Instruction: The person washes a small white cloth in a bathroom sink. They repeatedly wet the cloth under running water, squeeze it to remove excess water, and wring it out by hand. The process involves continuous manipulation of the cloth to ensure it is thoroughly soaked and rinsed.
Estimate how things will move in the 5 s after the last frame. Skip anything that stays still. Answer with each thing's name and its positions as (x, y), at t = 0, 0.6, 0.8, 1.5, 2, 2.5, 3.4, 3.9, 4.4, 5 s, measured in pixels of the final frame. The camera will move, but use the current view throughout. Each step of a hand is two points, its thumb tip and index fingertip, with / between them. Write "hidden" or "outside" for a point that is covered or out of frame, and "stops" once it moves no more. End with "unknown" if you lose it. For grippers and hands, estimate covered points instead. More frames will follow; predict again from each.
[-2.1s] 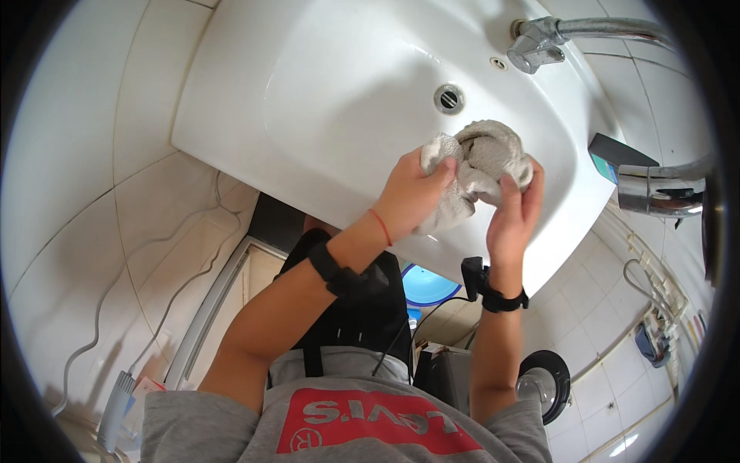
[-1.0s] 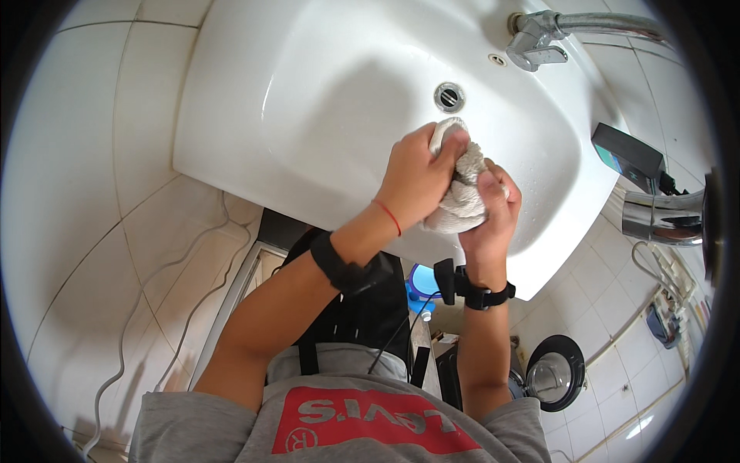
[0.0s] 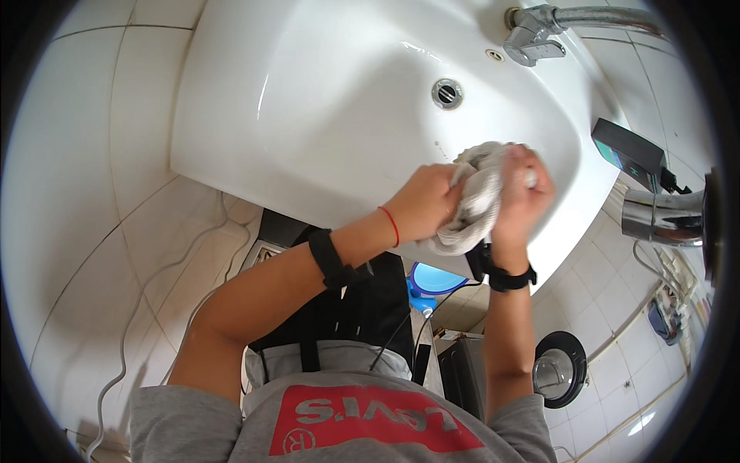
small white cloth: (479, 197) (484, 173) (483, 167) (447, 201) (492, 189) (527, 194) (496, 174) (460, 175) (453, 187) (509, 178)
left hand: (472, 172)/(469, 185) (471, 159)/(479, 168) (481, 162)/(487, 171) (461, 120)/(447, 157) (471, 154)/(458, 168) (489, 218)/(488, 210) (483, 179)/(481, 172) (476, 137)/(473, 164) (466, 136)/(473, 160) (463, 174)/(465, 149)
right hand: (516, 155)/(509, 171) (511, 167)/(514, 162) (478, 170)/(491, 161) (452, 180)/(454, 196) (543, 157)/(515, 157) (605, 177)/(562, 147) (543, 163)/(533, 176) (467, 164)/(465, 181) (471, 149)/(466, 171) (585, 164)/(546, 135)

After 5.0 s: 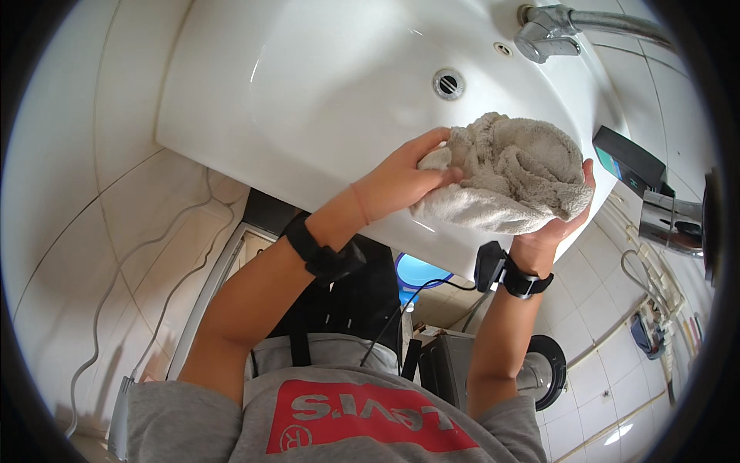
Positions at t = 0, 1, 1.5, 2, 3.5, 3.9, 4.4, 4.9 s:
small white cloth: (509, 174) (459, 178) (492, 158) (464, 191) (465, 161) (494, 152) (472, 132) (442, 128)
left hand: (462, 165)/(464, 140) (473, 114)/(473, 145) (455, 130)/(457, 120) (479, 118)/(481, 154) (464, 94)/(462, 128) (462, 145)/(453, 135) (501, 145)/(467, 119) (432, 96)/(425, 84)
right hand: (588, 167)/(550, 133) (481, 119)/(474, 153) (565, 154)/(543, 154) (475, 150)/(474, 171) (494, 161)/(467, 173) (547, 165)/(529, 148) (491, 142)/(471, 141) (546, 86)/(571, 50)

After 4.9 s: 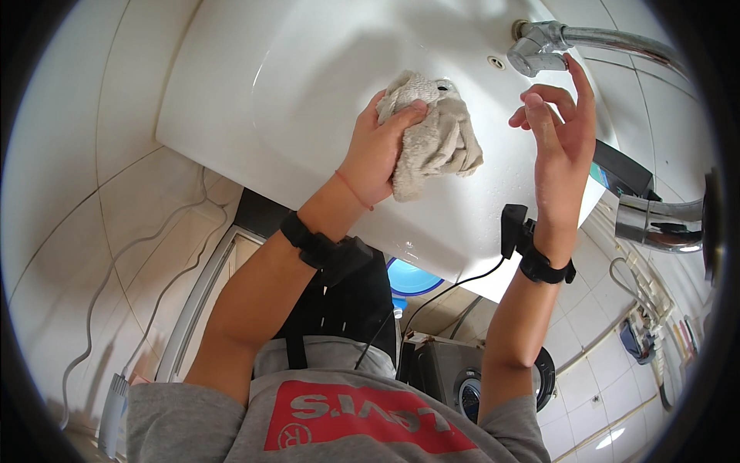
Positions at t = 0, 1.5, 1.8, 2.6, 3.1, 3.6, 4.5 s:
small white cloth: (434, 137) (458, 163) (460, 175) (442, 169) (445, 163) (460, 155) (469, 142)
left hand: (425, 105)/(418, 94) (457, 118)/(453, 130) (469, 144)/(452, 137) (451, 136)/(439, 114) (448, 120)/(447, 130) (456, 126)/(462, 138) (477, 158)/(467, 124)
right hand: (534, 98)/(561, 63) (480, 163)/(472, 156) (474, 152)/(461, 141) (480, 146)/(464, 132) (472, 141)/(465, 141) (456, 154)/(493, 132) (490, 141)/(473, 131)

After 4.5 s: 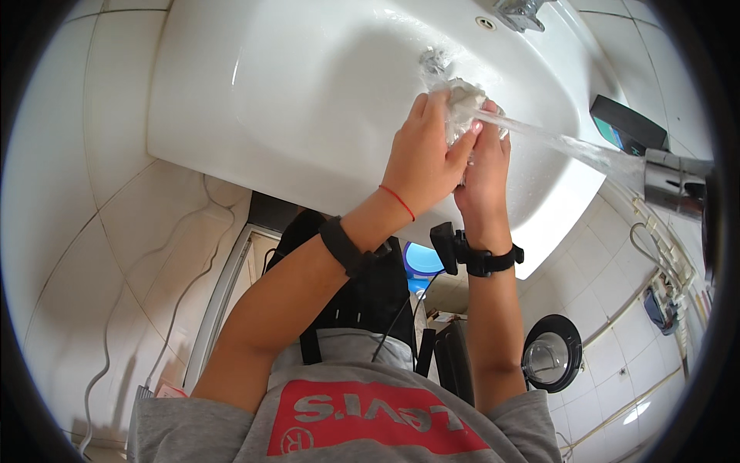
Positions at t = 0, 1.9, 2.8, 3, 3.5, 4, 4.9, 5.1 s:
small white cloth: (464, 111) (442, 129) (450, 133) (443, 132) (439, 101) (459, 146) (435, 149) (428, 158)
left hand: (473, 128)/(457, 93) (434, 95)/(419, 105) (429, 97)/(440, 112) (413, 105)/(435, 103) (449, 107)/(450, 111) (424, 79)/(449, 123) (398, 132)/(421, 103) (413, 154)/(415, 110)
right hand: (486, 108)/(468, 100) (453, 96)/(443, 120) (463, 105)/(459, 109) (468, 128)/(472, 107) (464, 113)/(450, 112) (477, 122)/(464, 123) (453, 215)/(478, 143) (438, 237)/(451, 145)

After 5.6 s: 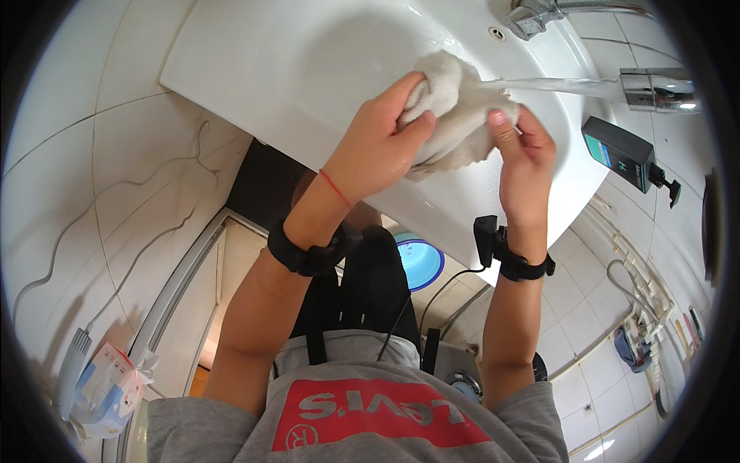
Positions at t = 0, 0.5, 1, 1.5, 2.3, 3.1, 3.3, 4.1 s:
small white cloth: (457, 116) (473, 98) (469, 112) (466, 129) (479, 102) (480, 117) (468, 113) (484, 119)
left hand: (441, 111)/(436, 93) (472, 123)/(468, 91) (465, 119)/(459, 82) (447, 102)/(443, 70) (482, 103)/(477, 76) (433, 80)/(427, 73) (449, 84)/(468, 91) (458, 85)/(457, 91)
right hand: (491, 112)/(485, 116) (476, 136)/(516, 72) (468, 132)/(473, 106) (507, 99)/(458, 99) (513, 93)/(467, 82) (525, 102)/(486, 84) (468, 105)/(481, 91) (495, 107)/(477, 110)

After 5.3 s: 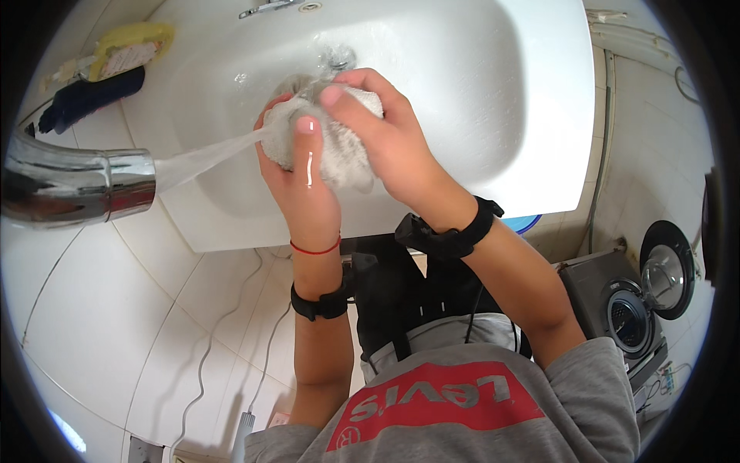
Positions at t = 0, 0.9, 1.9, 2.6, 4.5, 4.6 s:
small white cloth: (324, 133) (328, 130) (331, 135) (319, 134) (306, 138) (309, 137)
left hand: (294, 115)/(291, 96) (282, 101)/(309, 84) (280, 116)/(313, 97) (278, 100)/(291, 91) (320, 118)/(311, 104) (305, 115)/(306, 105)
right hand: (329, 89)/(326, 88) (341, 70)/(342, 77) (326, 119)/(343, 116) (324, 85)/(329, 122) (323, 92)/(329, 119) (328, 96)/(336, 124)

